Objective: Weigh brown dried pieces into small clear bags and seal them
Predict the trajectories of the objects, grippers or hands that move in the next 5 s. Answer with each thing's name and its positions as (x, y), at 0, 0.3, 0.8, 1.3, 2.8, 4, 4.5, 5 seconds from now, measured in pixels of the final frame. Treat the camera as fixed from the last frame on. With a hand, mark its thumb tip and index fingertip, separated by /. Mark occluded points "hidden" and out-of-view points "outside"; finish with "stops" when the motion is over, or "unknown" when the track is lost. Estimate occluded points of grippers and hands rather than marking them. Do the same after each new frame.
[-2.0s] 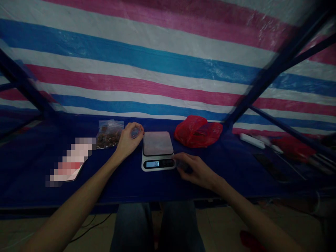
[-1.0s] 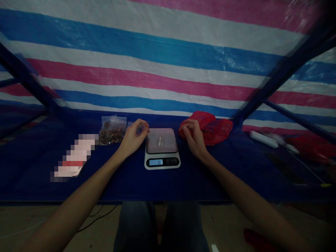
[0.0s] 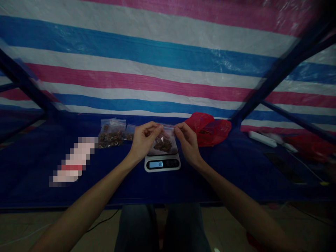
small clear plastic cup: hidden hidden hidden hidden (174, 141) (167, 133) (171, 133) (180, 142)
clear zip bag of brown pieces: (163, 140) (165, 140) (167, 140) (169, 146) hidden hidden hidden hidden
left hand: (164, 127)/(164, 131) (163, 127)/(163, 133) (164, 128)/(164, 133) (169, 133)/(168, 140) (149, 130)/(150, 113) (171, 136)/(170, 128) (175, 136)/(175, 130) (195, 157)/(200, 152)
right hand: (175, 129)/(173, 134) (173, 130)/(172, 137) (175, 130)/(174, 137) (173, 133)/(172, 140) (173, 145)/(178, 127) unknown

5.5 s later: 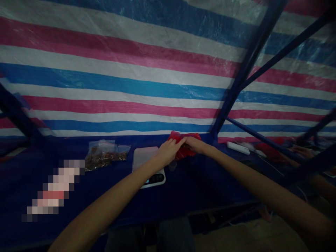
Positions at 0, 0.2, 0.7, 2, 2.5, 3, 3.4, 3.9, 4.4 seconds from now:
small clear zip bag: hidden hidden hidden (154, 153) (159, 144) (159, 145) (152, 159) stops
left hand: (176, 150)/(184, 140) (168, 146)/(175, 143) (114, 148)/(113, 138) (148, 153)/(152, 147) (148, 155)/(151, 145) (146, 153)/(146, 156) (152, 154)/(151, 159) (152, 152)/(150, 159) (152, 152)/(151, 153)
right hand: (186, 147)/(179, 147) (185, 146)/(179, 143) (175, 136)/(169, 137) (150, 150)/(154, 149) (161, 140)/(160, 143) (163, 141)/(163, 144) (149, 153)/(152, 155) (147, 156)/(150, 159) (151, 155)/(148, 157)

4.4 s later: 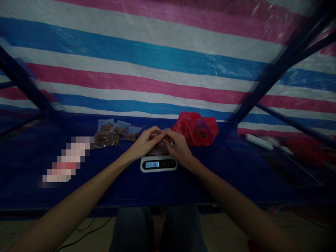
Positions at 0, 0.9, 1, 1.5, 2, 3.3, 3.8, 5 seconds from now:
small clear zip bag: (162, 141) (163, 141) (163, 141) (164, 139) (163, 140) (161, 135) (162, 141) (169, 130)
left hand: (165, 135)/(163, 137) (162, 138)/(168, 136) (162, 137)/(169, 135) (164, 136)/(164, 133) (163, 137)/(165, 135) (165, 138)/(162, 140) (165, 137)/(162, 142) (172, 128)/(170, 131)
right hand: (163, 139)/(160, 140) (163, 136)/(161, 137) (164, 137)/(161, 137) (165, 134)/(163, 135) (163, 137)/(160, 137) (164, 136)/(161, 138) (164, 134)/(164, 138) (171, 123)/(169, 132)

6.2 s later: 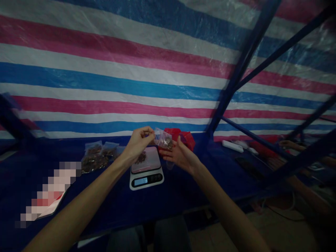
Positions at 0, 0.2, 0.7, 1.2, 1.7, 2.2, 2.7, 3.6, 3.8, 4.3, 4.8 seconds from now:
red plastic bag: (181, 139) (181, 139) (177, 144) (175, 144) (175, 140) stops
small clear zip bag: (164, 140) (169, 144) (185, 138) (181, 137) (183, 132) (184, 170) stops
small clear zip bag of brown pieces: (142, 157) (142, 157) (142, 157) (142, 157) (142, 157) (140, 158) (141, 150) (145, 151) (148, 156) (150, 158) (150, 160)
left hand: (157, 134)/(153, 138) (165, 138)/(160, 144) (166, 141)/(173, 139) (165, 138)/(169, 139) (149, 135)/(159, 131) (139, 164)/(144, 154) (141, 141)/(146, 140) (140, 144)/(142, 142) (143, 147)/(144, 146) (153, 152)/(151, 161) (155, 155)/(149, 163)
right hand: (174, 135)/(165, 139) (176, 141)/(172, 141) (187, 136)/(189, 135) (181, 137)/(180, 133) (184, 125)/(182, 124) (192, 182)/(185, 173) (143, 162)/(144, 151) (149, 156)/(147, 159) (146, 157)/(148, 160) (150, 157)/(153, 159) (148, 162)/(151, 163)

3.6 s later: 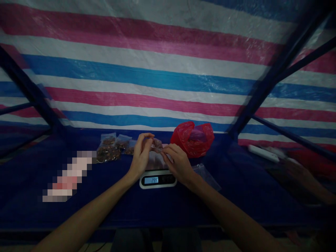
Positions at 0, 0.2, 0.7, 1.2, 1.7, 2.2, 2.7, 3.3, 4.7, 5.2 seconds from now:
small clear zip bag of brown pieces: (157, 148) (160, 153) (162, 156) (162, 158) (163, 154) (164, 156) (164, 157) (163, 154) (160, 149) (163, 150)
left hand: (152, 139)/(154, 137) (155, 143)/(157, 142) (166, 150)/(163, 159) (168, 153)/(161, 161) (165, 151)/(164, 155) (166, 155)/(163, 160) (167, 156)/(162, 159) (166, 152)/(162, 157) (156, 146)/(155, 150) (159, 143)/(154, 151)
right hand: (162, 153)/(159, 156) (159, 154)/(160, 157) (163, 155)/(165, 157) (160, 160)/(163, 161) (165, 150)/(166, 149) (162, 151)/(165, 155) (164, 150)/(165, 155) (165, 150)/(164, 152) (167, 148)/(170, 138) (170, 142)/(169, 143)

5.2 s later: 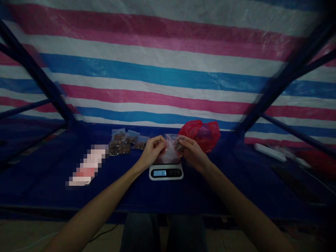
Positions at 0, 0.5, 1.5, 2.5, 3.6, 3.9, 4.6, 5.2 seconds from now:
small clear zip bag: (212, 173) (212, 173) (212, 173) (212, 173) (209, 166) (211, 168) (214, 170) (214, 170)
small clear zip bag of brown pieces: (172, 147) (210, 129) (201, 131) (199, 133) (202, 133) hidden hidden hidden
small clear zip bag of brown pieces: (132, 138) (132, 138) (132, 138) (132, 138) (132, 138) (130, 138) (173, 137) (170, 141)
left hand: (168, 140)/(164, 147) (185, 137)/(189, 133) (183, 141)/(184, 141) (177, 143)/(180, 141) (118, 141)/(122, 141) (130, 139)/(127, 134) (167, 139)/(172, 124) (165, 139)/(162, 130)
right hand: (179, 140)/(177, 140) (216, 128)/(217, 125) (199, 131)/(197, 132) (198, 127)/(196, 128) (210, 175)/(207, 173) (199, 156)/(195, 153) (175, 134)/(176, 136) (176, 142)/(179, 146)

